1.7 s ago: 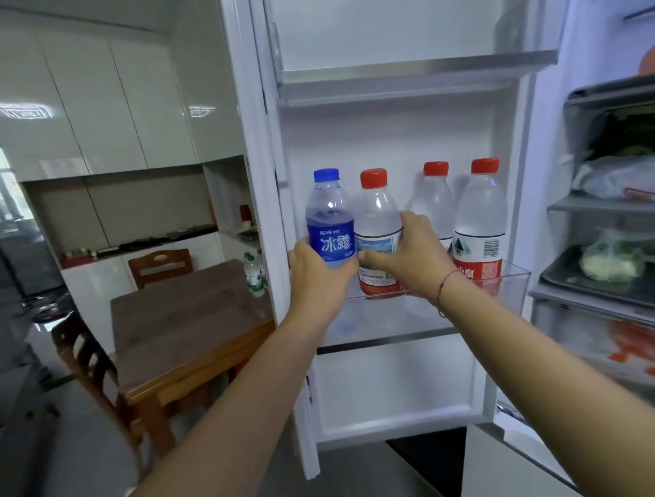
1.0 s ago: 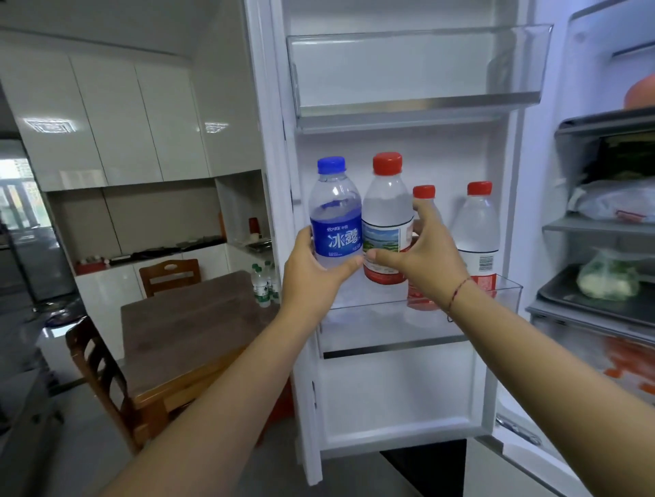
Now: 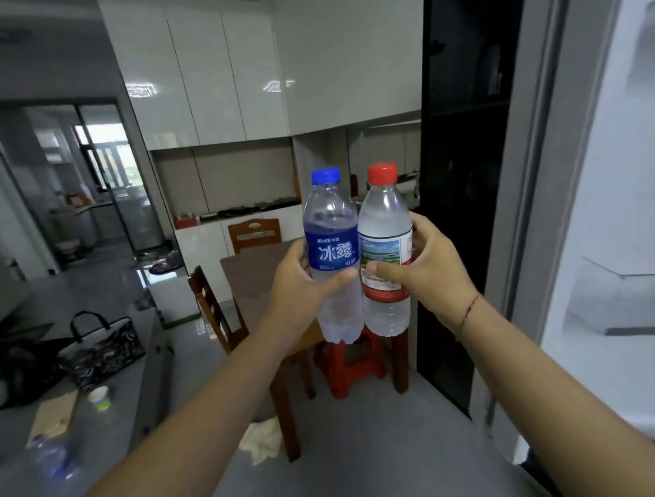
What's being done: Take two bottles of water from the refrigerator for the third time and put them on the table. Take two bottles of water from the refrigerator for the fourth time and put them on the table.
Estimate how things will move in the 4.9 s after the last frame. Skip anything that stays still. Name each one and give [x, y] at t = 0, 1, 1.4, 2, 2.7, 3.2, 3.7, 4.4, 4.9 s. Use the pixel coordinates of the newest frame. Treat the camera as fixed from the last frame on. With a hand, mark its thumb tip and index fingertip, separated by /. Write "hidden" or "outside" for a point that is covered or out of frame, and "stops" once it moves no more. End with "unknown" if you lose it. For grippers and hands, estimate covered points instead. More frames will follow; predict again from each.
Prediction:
blue-capped water bottle with blue label: [333, 256] [320, 254] [331, 250] [356, 249] [363, 251] stops
red-capped water bottle with landscape label: [385, 251] [359, 249] [369, 248] [382, 247] stops
left hand: [355, 270]/[328, 233] [331, 254]/[319, 244] [339, 252]/[332, 244] [365, 249]/[356, 244] [367, 252]/[364, 249] [369, 255]/[355, 247] [349, 263]/[343, 255] [323, 299]/[311, 285] [289, 312]/[280, 289]
right hand: [368, 271]/[386, 217] [348, 252]/[362, 233] [359, 248]/[370, 237] [374, 246]/[384, 239] [373, 250]/[381, 242] [377, 253]/[392, 245] [364, 260]/[382, 249] [336, 290]/[360, 275] [306, 306]/[333, 286]

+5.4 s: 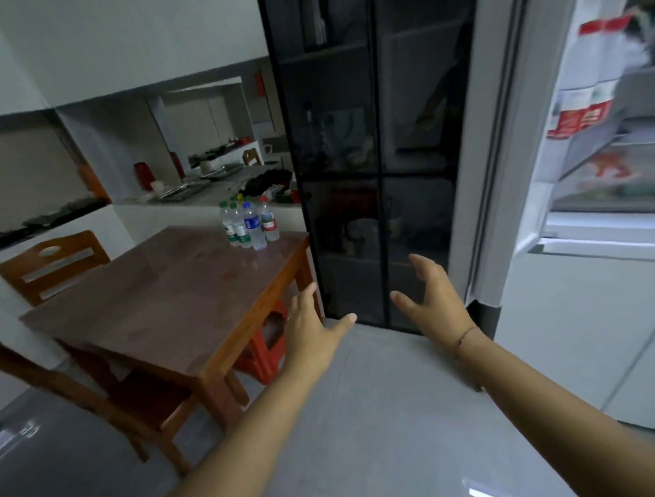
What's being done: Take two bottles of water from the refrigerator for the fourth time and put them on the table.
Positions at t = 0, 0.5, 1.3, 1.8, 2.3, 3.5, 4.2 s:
red-capped water bottle with red label: [575, 84] [575, 84] [575, 84] [566, 91] [575, 89] [570, 154] [362, 255]
red-capped water bottle with red label: [608, 74] [608, 74] [608, 74] [603, 76] [591, 81] [602, 125] [397, 222]
left hand: [353, 312]/[313, 277] [543, 202]/[490, 161] [621, 85]/[569, 62] [597, 91]/[550, 94] [606, 98]/[565, 90] [601, 161]/[571, 131] [387, 252]/[360, 236]
right hand: [390, 291]/[409, 252] [568, 196]/[590, 151] [617, 95]/[642, 60] [595, 89]/[601, 67] [582, 95]/[592, 71] [612, 150]/[588, 102] [388, 237]/[391, 204]

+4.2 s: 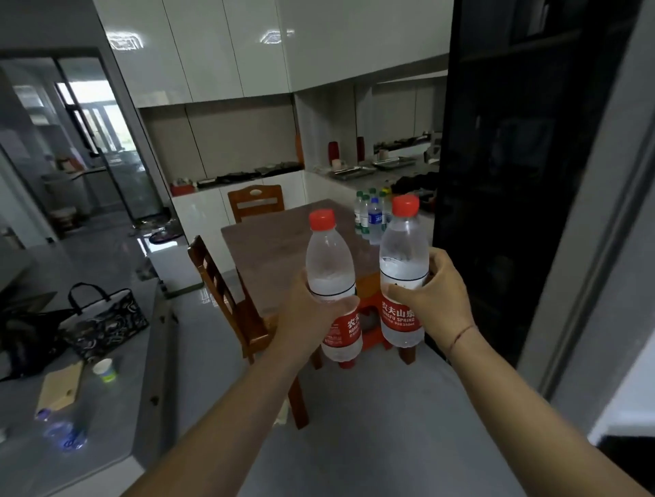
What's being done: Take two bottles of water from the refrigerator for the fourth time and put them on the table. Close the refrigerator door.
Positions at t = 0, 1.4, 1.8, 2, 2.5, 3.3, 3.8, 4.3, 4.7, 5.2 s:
red-capped water bottle with red label: [333, 287] [371, 221] [384, 225] stops
red-capped water bottle with red label: [404, 273] [402, 219] [408, 223] stops
white left refrigerator door: [619, 236] [619, 236] [619, 236] [619, 236] [619, 236] [619, 236] [619, 236] [619, 236] [619, 236] outside
left hand: [362, 297]/[340, 268] [378, 221]/[369, 215] [393, 226]/[382, 221] [393, 227]/[384, 219] [394, 227]/[385, 221] [374, 236]/[365, 226] [389, 246]/[382, 232] [414, 282]/[404, 261] [437, 273]/[432, 255] [546, 292]/[550, 273]
right hand: [382, 284]/[411, 249] [392, 218]/[407, 209] [399, 223]/[410, 214] [399, 224]/[409, 215] [399, 223]/[411, 216] [394, 230]/[417, 219] [411, 242]/[434, 232] [424, 288]/[449, 272] [454, 309]/[485, 292] [532, 352]/[599, 327]

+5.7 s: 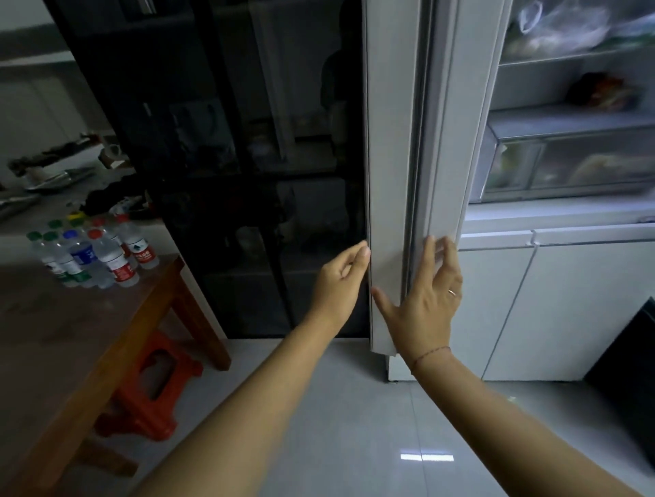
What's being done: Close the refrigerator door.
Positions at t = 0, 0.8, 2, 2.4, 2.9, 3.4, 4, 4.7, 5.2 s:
white left refrigerator door: [425, 143] [547, 104] [507, 67] [496, 63] [526, 53] [536, 34] stops
left hand: [368, 250]/[367, 242] [523, 204]/[493, 176] [522, 141]/[521, 97] [516, 143]/[519, 95] [556, 145]/[553, 100] outside outside outside outside
right hand: [375, 285]/[431, 237] [573, 209]/[623, 183] [557, 157]/[567, 144] [554, 154]/[561, 145] [599, 172]/[628, 161] outside outside outside outside

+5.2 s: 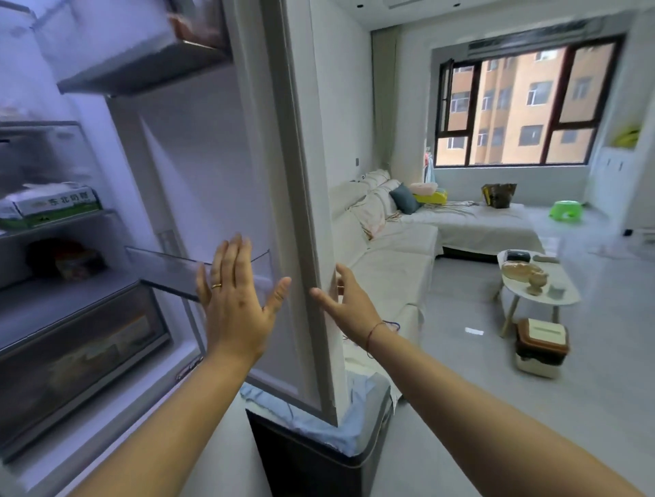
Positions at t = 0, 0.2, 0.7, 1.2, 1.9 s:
white right refrigerator door: [241, 190] [230, 195] [103, 230] [78, 240] [104, 235]
left hand: [287, 275]/[246, 238] [268, 285]/[226, 237] [75, 352]/outside outside outside
right hand: [312, 289]/[332, 264] [268, 320]/[290, 299] [70, 398]/[138, 306] outside outside

